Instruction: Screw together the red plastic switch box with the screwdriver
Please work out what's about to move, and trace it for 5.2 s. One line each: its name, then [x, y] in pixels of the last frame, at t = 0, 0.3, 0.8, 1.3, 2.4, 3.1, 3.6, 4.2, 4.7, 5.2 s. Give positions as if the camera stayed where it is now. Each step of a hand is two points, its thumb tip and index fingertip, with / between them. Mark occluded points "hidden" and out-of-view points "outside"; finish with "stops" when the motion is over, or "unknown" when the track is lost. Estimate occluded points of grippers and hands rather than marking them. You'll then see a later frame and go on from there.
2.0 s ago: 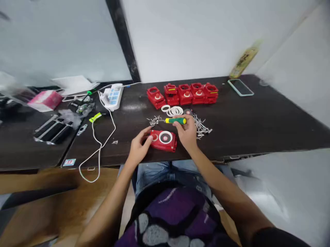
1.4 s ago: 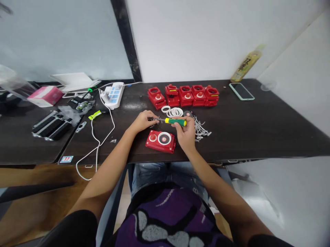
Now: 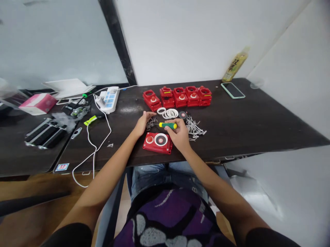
green and yellow screwdriver: [167, 126] [166, 125] [168, 125] [168, 124] [169, 124] [171, 123] [172, 123] [173, 123] [185, 122] [188, 137]
small silver screw: hidden hidden hidden hidden hidden hidden [156, 121] [157, 121] [161, 131] [170, 150]
left hand: [144, 109]/[156, 115] [150, 110]/[158, 117] [147, 134]/[151, 119] [156, 129]/[156, 117] [157, 125]/[157, 122] [156, 123]/[156, 124] [150, 118]/[151, 118] [150, 119]/[150, 119] [147, 118]/[152, 117] [146, 118]/[151, 117]
right hand: [165, 127]/[171, 124] [166, 126]/[172, 123] [168, 125]/[173, 123] [168, 125]/[172, 123] [169, 125]/[174, 123] [173, 123]/[179, 122] [174, 123]/[179, 122] [174, 122]/[180, 121] [192, 114]/[195, 113] [195, 130]/[193, 127]

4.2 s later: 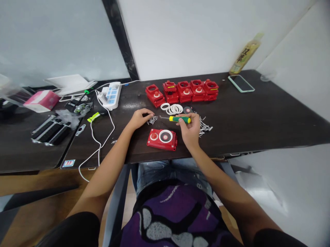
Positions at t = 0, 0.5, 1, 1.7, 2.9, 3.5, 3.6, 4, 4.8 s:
green and yellow screwdriver: [178, 119] [192, 117] [196, 134] [187, 133] [186, 133] [184, 136] [183, 136] [180, 134] [182, 129]
small silver screw: [161, 117] [166, 127] [176, 147] [172, 146] stops
left hand: [153, 115]/[153, 115] [151, 114]/[155, 113] [150, 114]/[154, 113] [154, 124]/[157, 121] [157, 134]/[159, 132] stops
right hand: [180, 118]/[186, 117] [199, 109]/[202, 108] [204, 127]/[202, 123] [189, 132]/[191, 125] [194, 121]/[185, 127] [189, 122]/[183, 133] [184, 123]/[179, 135] [177, 120]/[176, 132] [171, 127]/[180, 120]

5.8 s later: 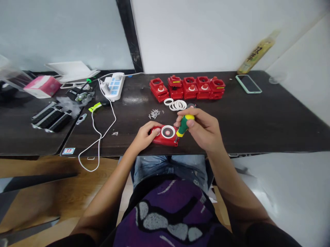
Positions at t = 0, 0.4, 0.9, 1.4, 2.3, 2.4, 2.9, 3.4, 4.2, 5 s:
green and yellow screwdriver: [184, 126] [190, 131] [189, 129] [189, 128] [188, 128] [188, 130] [183, 127] [184, 126] [186, 124] [186, 124]
left hand: [160, 129]/[163, 128] [160, 129]/[163, 128] [160, 129]/[163, 128] [160, 129]/[162, 128] [160, 129]/[163, 128] [160, 129]/[163, 128] [160, 130]/[163, 128] [160, 130]/[163, 128] [160, 129]/[162, 128] [166, 139]/[168, 130]
right hand: [188, 121]/[180, 115] [197, 113]/[192, 121] [198, 109]/[195, 111] [183, 127]/[186, 125] [181, 118]/[178, 120] [177, 126]/[178, 116] [183, 128]/[185, 118] [175, 130]/[176, 113] [191, 121]/[184, 111] [181, 125]/[180, 112]

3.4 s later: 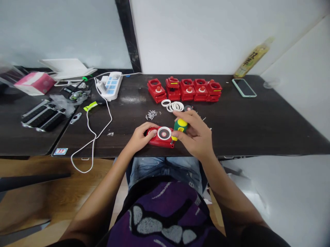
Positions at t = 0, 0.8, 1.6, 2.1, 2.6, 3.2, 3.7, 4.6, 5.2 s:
left hand: [156, 131]/[159, 129] [156, 130]/[159, 129] [162, 141]/[164, 131] [162, 141]/[163, 134] [162, 141]/[164, 135] [162, 140]/[163, 134] stops
right hand: [170, 132]/[172, 115] [186, 124]/[179, 113] [176, 127]/[175, 114] [181, 127]/[175, 109] [180, 127]/[176, 109] [180, 126]/[176, 109] [182, 128]/[176, 108] [180, 131]/[176, 114] [183, 127]/[178, 113]

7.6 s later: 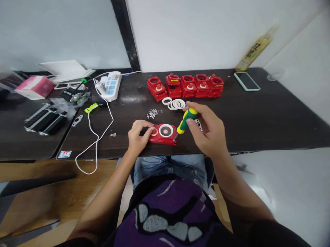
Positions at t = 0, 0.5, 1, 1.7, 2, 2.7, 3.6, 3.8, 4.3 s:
green and yellow screwdriver: [186, 121] [188, 123] [187, 123] [187, 122] [188, 122] [188, 127] [180, 139] stops
left hand: [153, 127]/[152, 129] [148, 123]/[149, 120] [167, 143]/[163, 125] stops
right hand: [188, 122]/[186, 103] [191, 123]/[185, 105] [187, 125]/[182, 108] [191, 121]/[183, 108] [184, 123]/[184, 107] [184, 129]/[180, 119] [175, 140]/[175, 142] stops

